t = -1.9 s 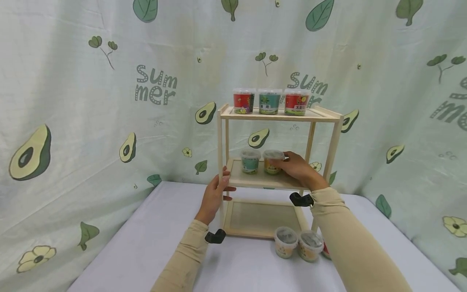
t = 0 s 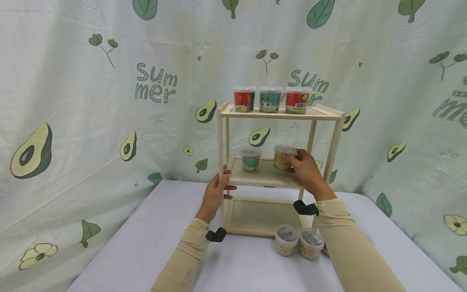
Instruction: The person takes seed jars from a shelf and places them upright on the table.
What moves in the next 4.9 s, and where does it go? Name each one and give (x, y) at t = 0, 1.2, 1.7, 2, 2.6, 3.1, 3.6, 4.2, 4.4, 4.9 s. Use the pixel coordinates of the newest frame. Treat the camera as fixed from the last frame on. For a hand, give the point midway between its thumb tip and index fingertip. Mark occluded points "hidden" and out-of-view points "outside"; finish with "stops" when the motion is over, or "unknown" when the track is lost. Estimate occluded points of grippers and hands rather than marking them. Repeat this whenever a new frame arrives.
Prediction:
yellow-label seed jar: (285, 158) (289, 157) (296, 160) (298, 161) (308, 175) (316, 195) (327, 209) (346, 233) (351, 240) (356, 245)
right hand: (289, 151) (295, 151) (303, 152) (307, 156) (319, 168) (328, 189) (338, 204) (357, 225) (362, 231) (366, 238)

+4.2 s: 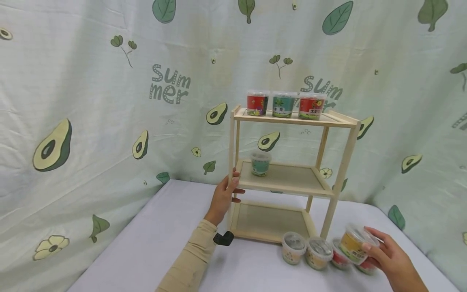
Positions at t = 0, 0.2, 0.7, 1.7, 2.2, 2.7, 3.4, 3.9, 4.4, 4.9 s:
yellow-label seed jar: (358, 244) (362, 250) (367, 256) hidden hidden (359, 278) (357, 277) stops
right hand: (369, 236) (375, 242) (379, 251) unknown

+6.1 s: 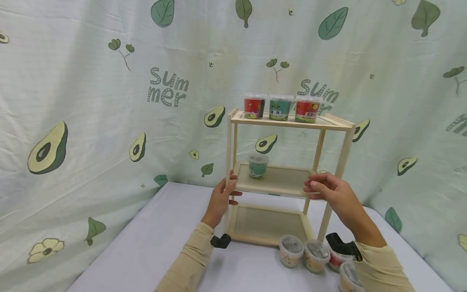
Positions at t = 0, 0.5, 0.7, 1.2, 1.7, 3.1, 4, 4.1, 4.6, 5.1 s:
teal-label seed jar: (258, 165) (258, 165) (258, 165) (258, 165) (258, 165) (259, 166) (269, 162) (269, 162) (271, 162) (275, 160)
right hand: (313, 183) (306, 172) (301, 169) (288, 164) (277, 162) (260, 161) (271, 155) (271, 156) (273, 157) (278, 154)

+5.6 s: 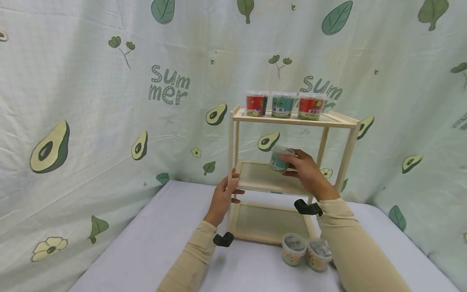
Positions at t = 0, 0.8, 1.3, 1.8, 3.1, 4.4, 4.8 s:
teal-label seed jar: (281, 159) (288, 159) (299, 165) (310, 172) (323, 189) (330, 219) (330, 229)
right hand: (285, 152) (292, 153) (304, 158) (317, 164) (333, 181) (340, 212) (341, 223)

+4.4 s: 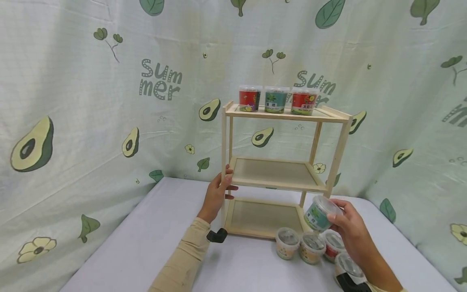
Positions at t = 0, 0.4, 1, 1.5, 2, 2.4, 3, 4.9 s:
teal-label seed jar: (323, 214) (323, 224) (322, 243) (317, 248) (314, 263) (313, 271) (314, 273) (321, 272)
right hand: (333, 207) (334, 218) (331, 236) (327, 245) (324, 259) (321, 266) (319, 269) (329, 270)

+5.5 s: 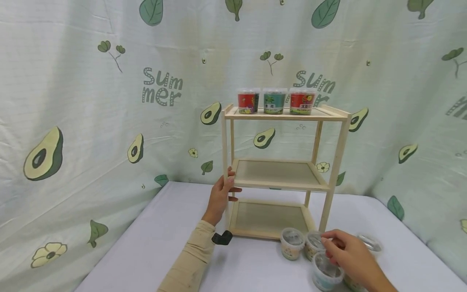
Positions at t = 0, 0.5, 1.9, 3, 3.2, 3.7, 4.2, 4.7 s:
right hand: (325, 242) (323, 237) (326, 216) (333, 195) (335, 189) (339, 174) (350, 142) (354, 107)

